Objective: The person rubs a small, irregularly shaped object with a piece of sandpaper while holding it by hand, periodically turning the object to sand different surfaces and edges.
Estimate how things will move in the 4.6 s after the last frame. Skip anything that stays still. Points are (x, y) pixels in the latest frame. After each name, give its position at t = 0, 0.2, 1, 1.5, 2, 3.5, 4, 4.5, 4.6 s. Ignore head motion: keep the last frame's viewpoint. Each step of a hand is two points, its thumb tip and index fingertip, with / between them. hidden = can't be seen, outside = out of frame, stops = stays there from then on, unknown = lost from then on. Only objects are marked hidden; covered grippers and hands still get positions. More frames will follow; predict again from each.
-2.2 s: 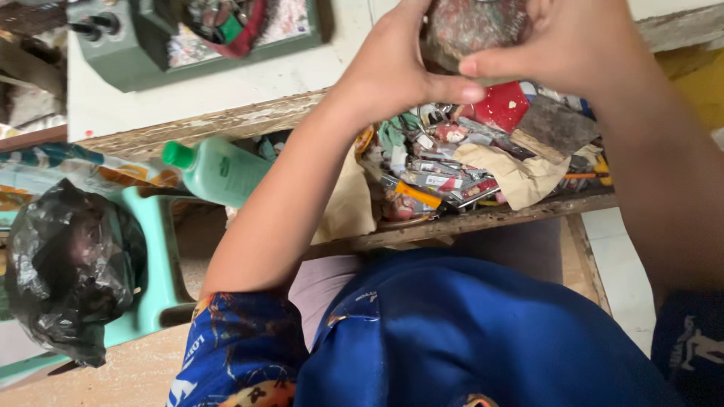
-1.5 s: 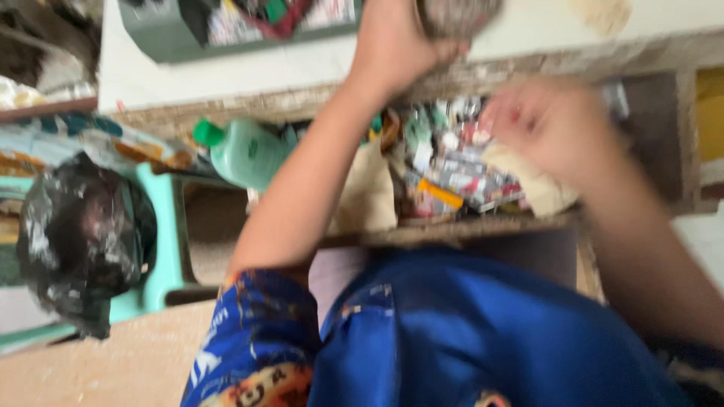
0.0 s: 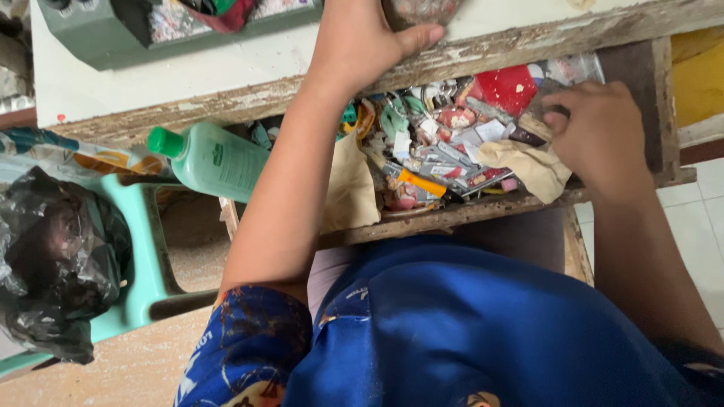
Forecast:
round paint-crusted bottle with dark cap: (421, 6) (423, 5) outside outside outside outside outside outside outside
flat crusty sanding plate with wooden edge: (545, 107) (561, 108) outside outside outside (455, 44) (448, 44) (439, 40) (437, 40)
left hand: (437, 34)/outside (432, 32)/outside (430, 32)/outside (430, 35)/outside (428, 46)/outside (431, 30)/outside (415, 29)/outside (414, 29)/outside (418, 36)/outside
right hand: (556, 119)/(565, 102) (559, 140)/(578, 87) outside outside outside (481, 72)/(456, 48) (451, 64)/(447, 40) (438, 70)/(436, 32) (442, 65)/(439, 30)

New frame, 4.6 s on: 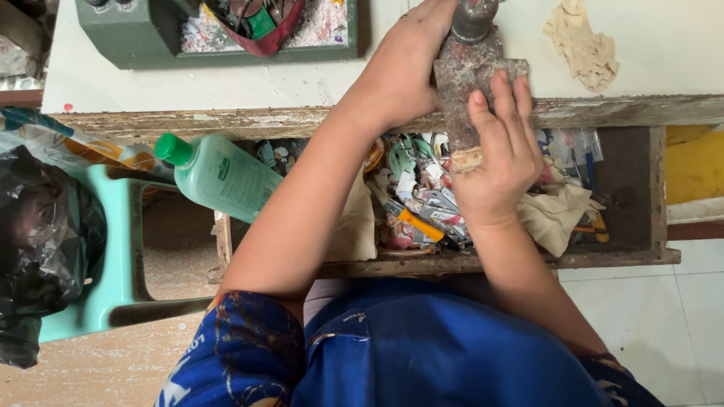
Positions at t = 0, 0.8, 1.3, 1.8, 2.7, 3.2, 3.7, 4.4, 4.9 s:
flat crusty sanding plate with wooden edge: (480, 104) (502, 111) (489, 103) (493, 89) (503, 116) (497, 124) (492, 102) (503, 122) (496, 115)
left hand: (446, 89)/outside (451, 93)/outside (447, 97)/(463, 1) (454, 107)/(472, 7) (455, 98)/outside (464, 100)/(477, 22) (450, 103)/(472, 25) (448, 99)/(473, 4) (445, 102)/(469, 23)
right hand: (470, 122)/(475, 92) (496, 135)/(487, 107) (469, 122)/(480, 89) (483, 122)/(487, 86) (492, 137)/(491, 108) (479, 146)/(478, 116) (467, 124)/(477, 90) (509, 158)/(490, 112) (491, 133)/(483, 104)

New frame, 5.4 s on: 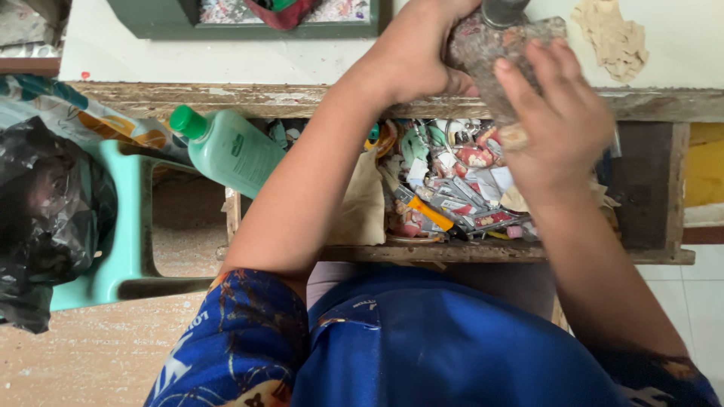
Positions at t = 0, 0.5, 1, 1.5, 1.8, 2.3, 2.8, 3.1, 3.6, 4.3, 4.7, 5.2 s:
round paint-crusted bottle with dark cap: (492, 25) (492, 30) (486, 26) (487, 22) (485, 24) (484, 36) (484, 36) (484, 36) (484, 36) (481, 35) stops
flat crusty sanding plate with wooden edge: (509, 70) (515, 92) (503, 73) (503, 65) (507, 86) (515, 136) (521, 174) (524, 173) (530, 169) (518, 104) (513, 103) (520, 107)
left hand: (470, 93)/(488, 9) (457, 77)/(482, 8) (458, 68)/(479, 8) (455, 72)/(460, 25) (466, 71)/outside (475, 187)/(492, 139) (629, 315)/(668, 288) (602, 259)/(633, 223) (496, 49)/(491, 40) (455, 89)/outside (470, 79)/outside (462, 90)/outside
right hand: (505, 97)/(502, 62) (498, 118)/(498, 81) (498, 108)/(491, 66) (490, 108)/(490, 59) (501, 113)/(496, 80) (503, 204)/(494, 166) (515, 190)/(516, 155) (521, 191)/(519, 161) (528, 183)/(519, 149) (540, 143)/(499, 100) (513, 143)/(490, 102) (526, 145)/(503, 106)

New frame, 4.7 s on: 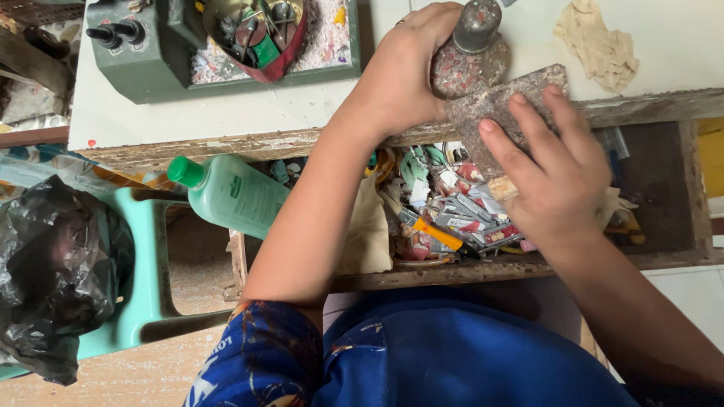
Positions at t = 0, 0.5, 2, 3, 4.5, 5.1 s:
flat crusty sanding plate with wooden edge: (509, 122) (517, 125) (520, 115) (505, 127) (500, 114) (489, 106)
left hand: (466, 99)/(474, 17) (460, 109)/(469, 6) (451, 116)/(465, 10) (464, 100)/(465, 5) (457, 94)/(459, 25) (458, 98)/(458, 21)
right hand: (515, 160)/(486, 124) (528, 162)/(500, 126) (538, 148)/(502, 118) (493, 158)/(476, 119) (478, 126)/(479, 103) (484, 144)/(472, 104)

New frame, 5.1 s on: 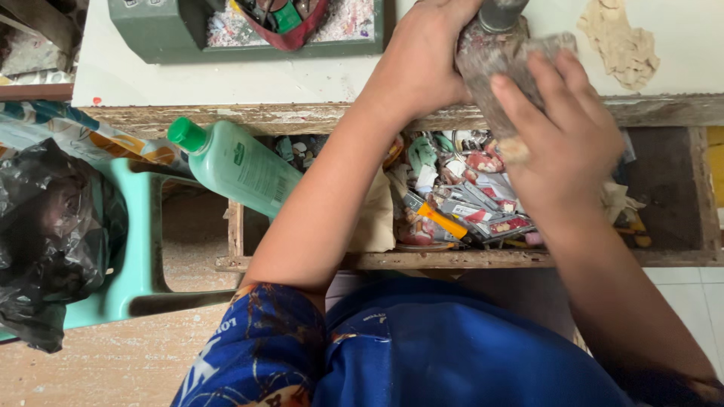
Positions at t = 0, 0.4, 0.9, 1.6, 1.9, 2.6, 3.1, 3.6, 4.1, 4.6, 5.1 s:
flat crusty sanding plate with wooden edge: (518, 89) (518, 98) (514, 83) (514, 74) (513, 80) (523, 151) (524, 114) (530, 110) (518, 103) (516, 89) (518, 101)
left hand: (481, 83)/(491, 1) (474, 67)/(487, 4) (470, 86)/(482, 6) (468, 92)/(481, 14) (474, 82)/outside (480, 97)/outside (474, 91)/outside (480, 87)/outside (465, 72)/outside (465, 80)/(494, 4) (465, 72)/outside
right hand: (508, 129)/(503, 85) (500, 118)/(491, 85) (505, 125)/(495, 75) (505, 114)/(497, 70) (506, 114)/(496, 66) (542, 188)/(506, 135) (538, 149)/(505, 114) (534, 148)/(507, 109) (518, 132)/(493, 98) (517, 121)/(497, 82) (519, 132)/(494, 91)

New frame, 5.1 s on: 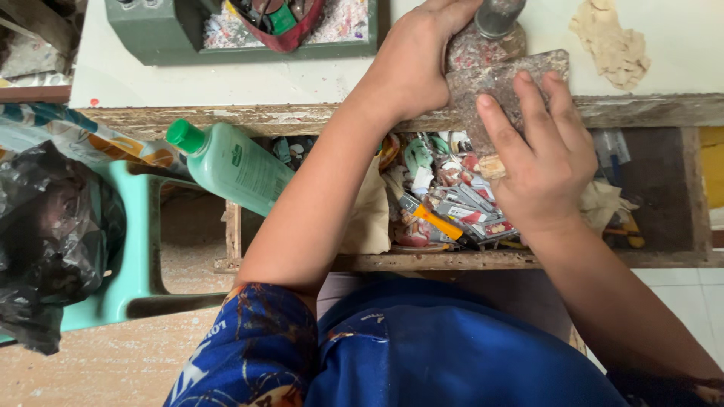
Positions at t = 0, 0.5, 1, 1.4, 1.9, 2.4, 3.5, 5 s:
round paint-crusted bottle with dark cap: (488, 42) (492, 37) (482, 43) (484, 46) (480, 44) (478, 46) (476, 46) (477, 53)
flat crusty sanding plate with wooden edge: (507, 104) (505, 86) (524, 135) (503, 126) (491, 105) (494, 134) (564, 101) (586, 100)
left hand: (457, 76)/outside (465, 92)/outside (481, 103)/outside (476, 92)/(487, 4) (482, 88)/(480, 6) (466, 96)/outside (469, 102)/outside (463, 112)/outside
right hand: (509, 135)/(482, 95) (500, 115)/(487, 80) (553, 166)/(534, 114) (510, 147)/(497, 107) (495, 158)/(498, 87) (509, 157)/(491, 110) (576, 96)/(580, 52) (587, 91)/(594, 57)

